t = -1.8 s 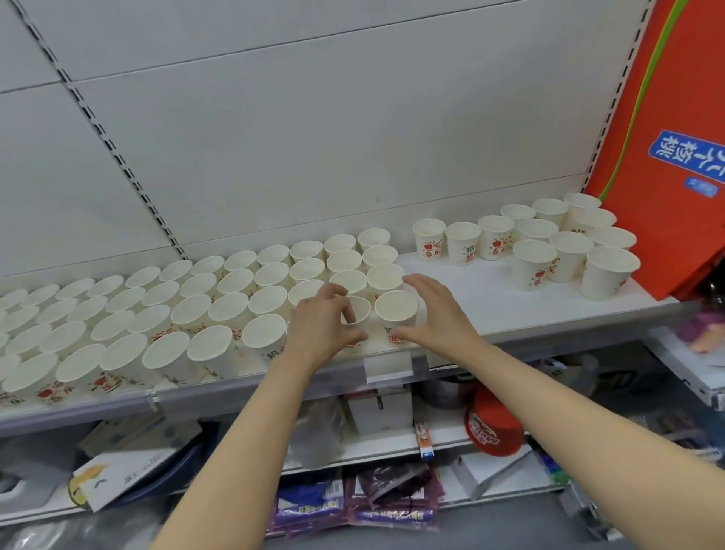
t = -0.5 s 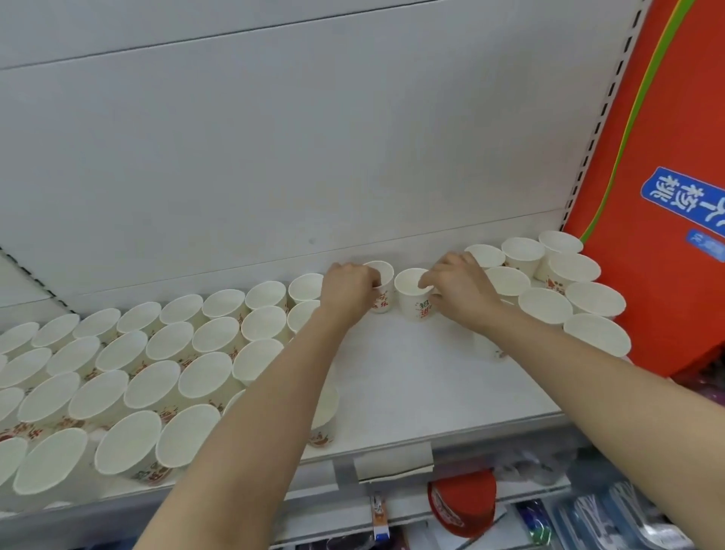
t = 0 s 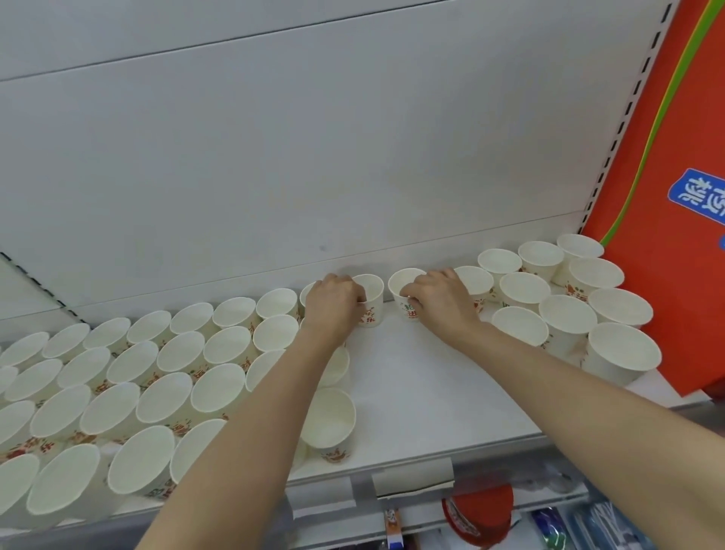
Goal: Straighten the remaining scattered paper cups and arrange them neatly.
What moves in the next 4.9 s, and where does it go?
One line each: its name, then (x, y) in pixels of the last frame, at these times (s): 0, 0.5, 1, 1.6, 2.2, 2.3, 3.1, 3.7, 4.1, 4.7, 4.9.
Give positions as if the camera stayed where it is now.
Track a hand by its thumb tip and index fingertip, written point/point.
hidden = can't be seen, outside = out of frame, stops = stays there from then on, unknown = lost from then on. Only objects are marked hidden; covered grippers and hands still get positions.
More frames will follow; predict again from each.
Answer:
white printed paper cup: (519, 329) (519, 329) (529, 336) (398, 325) (380, 331) (379, 330) (368, 324) stops
white printed paper cup: (620, 353) (620, 353) (620, 353) (520, 378) (428, 333) (428, 331) (425, 325) stops
white printed paper cup: (473, 286) (473, 286) (473, 286) (473, 286) (473, 286) (473, 286) (473, 286) (474, 277) (405, 337) (386, 384) (386, 380)
white printed paper cup: (565, 323) (565, 323) (565, 323) (565, 323) (565, 323) (565, 323) (565, 323) (560, 325) (524, 370) (439, 372) (436, 369)
left hand: (359, 301)/(363, 296) (448, 302)/(441, 274) (542, 359)/(519, 315) (407, 336)/(383, 298) (390, 346)/(371, 289) (389, 353)/(373, 281) (453, 318)/(423, 258) (467, 275)/(464, 276) (405, 327)/(407, 331) (398, 410)/(374, 333) (396, 391)/(367, 331)
right hand: (418, 300)/(409, 298) (476, 322)/(471, 309) (611, 386)/(665, 340) (502, 399)/(537, 344) (415, 359)/(457, 286) (415, 360)/(453, 287) (449, 359)/(465, 318) (586, 339)/(580, 321) (519, 355)/(517, 352) (429, 395)/(445, 329) (428, 387)/(445, 331)

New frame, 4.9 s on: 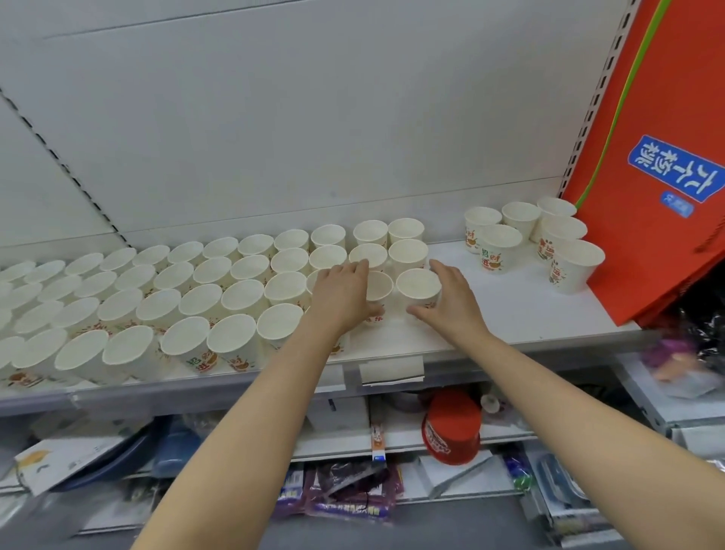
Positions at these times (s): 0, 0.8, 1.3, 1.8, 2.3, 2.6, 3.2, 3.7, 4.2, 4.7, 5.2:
white printed paper cup: (376, 296) (368, 284) stops
white printed paper cup: (498, 246) (501, 246) (490, 254) (425, 292) (387, 330) (380, 324) (386, 319) stops
white printed paper cup: (575, 264) (575, 262) (566, 267) (490, 296) (434, 323) (421, 318) stops
white printed paper cup: (481, 227) (481, 227) (481, 227) (481, 227) (481, 227) (481, 227) (481, 227) (481, 227) (481, 227) (485, 233) (435, 240)
left hand: (383, 306)/(364, 260) (495, 256)/(491, 235) (489, 249)/(487, 251) (421, 293)/(414, 291) (385, 328)/(379, 328) (380, 325)/(371, 324) (410, 326)/(379, 279) (423, 314)/(394, 273) (436, 247)/(427, 226) (492, 230)/(490, 227) (432, 232)/(432, 230)
right hand: (409, 305)/(428, 263) (565, 274)/(574, 257) (578, 276)/(580, 268) (504, 304)/(509, 303) (446, 335)/(450, 333) (433, 332)/(438, 330) (412, 326)/(420, 292) (416, 256)/(421, 246) (496, 268)/(499, 255) (567, 241)/(567, 229) (557, 249)/(556, 246)

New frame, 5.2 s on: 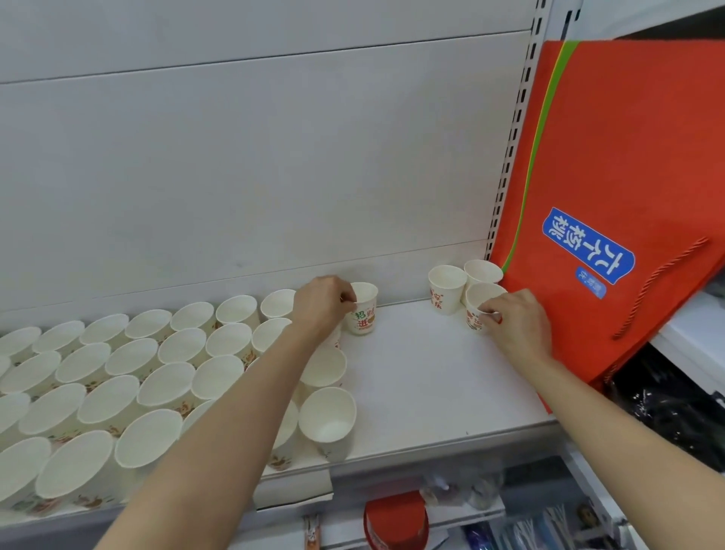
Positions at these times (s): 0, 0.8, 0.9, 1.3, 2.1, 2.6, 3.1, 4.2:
white printed paper cup: (483, 306) (372, 335) (369, 333) stops
white printed paper cup: (446, 288) (446, 288) (446, 288) (446, 288) (421, 270) (378, 306) (382, 376) (376, 363)
white printed paper cup: (483, 274) (483, 274) (483, 274) (483, 274) (477, 283) (454, 308) (450, 395) (382, 420)
left hand: (352, 303)/(353, 300) (331, 308)/(327, 299) (339, 304)/(334, 294) (372, 313)/(370, 315) (414, 263)/(422, 259) (373, 299)/(379, 292) (391, 385)/(397, 384) (332, 452)/(330, 428)
right hand: (485, 319)/(483, 316) (379, 347)/(373, 341) (376, 344)/(369, 339) (413, 316)/(414, 311) (478, 296)/(481, 279) (455, 314)/(451, 309) (454, 399)/(449, 391) (391, 434)/(391, 418)

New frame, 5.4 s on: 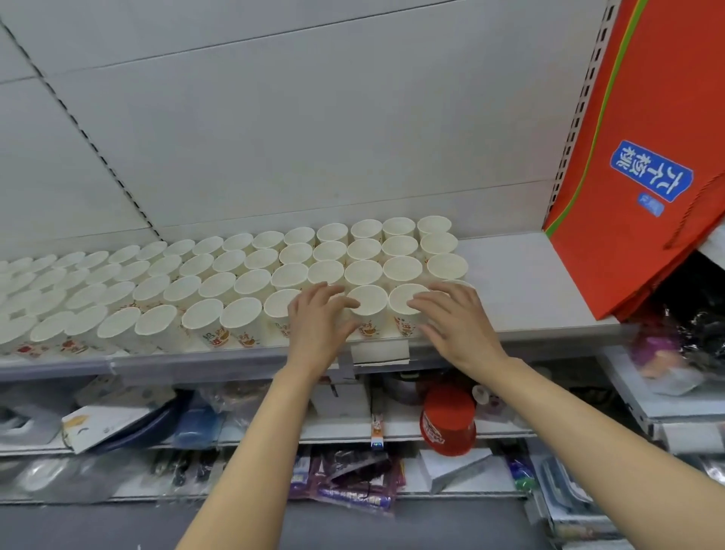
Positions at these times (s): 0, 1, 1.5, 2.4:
left hand: (361, 318)/(356, 305) (293, 315)/(293, 314) (211, 341)/(211, 320) (123, 340)/(130, 328)
right hand: (420, 319)/(416, 301) (347, 322)/(342, 304) (254, 327)/(254, 315) (171, 335)/(171, 326)

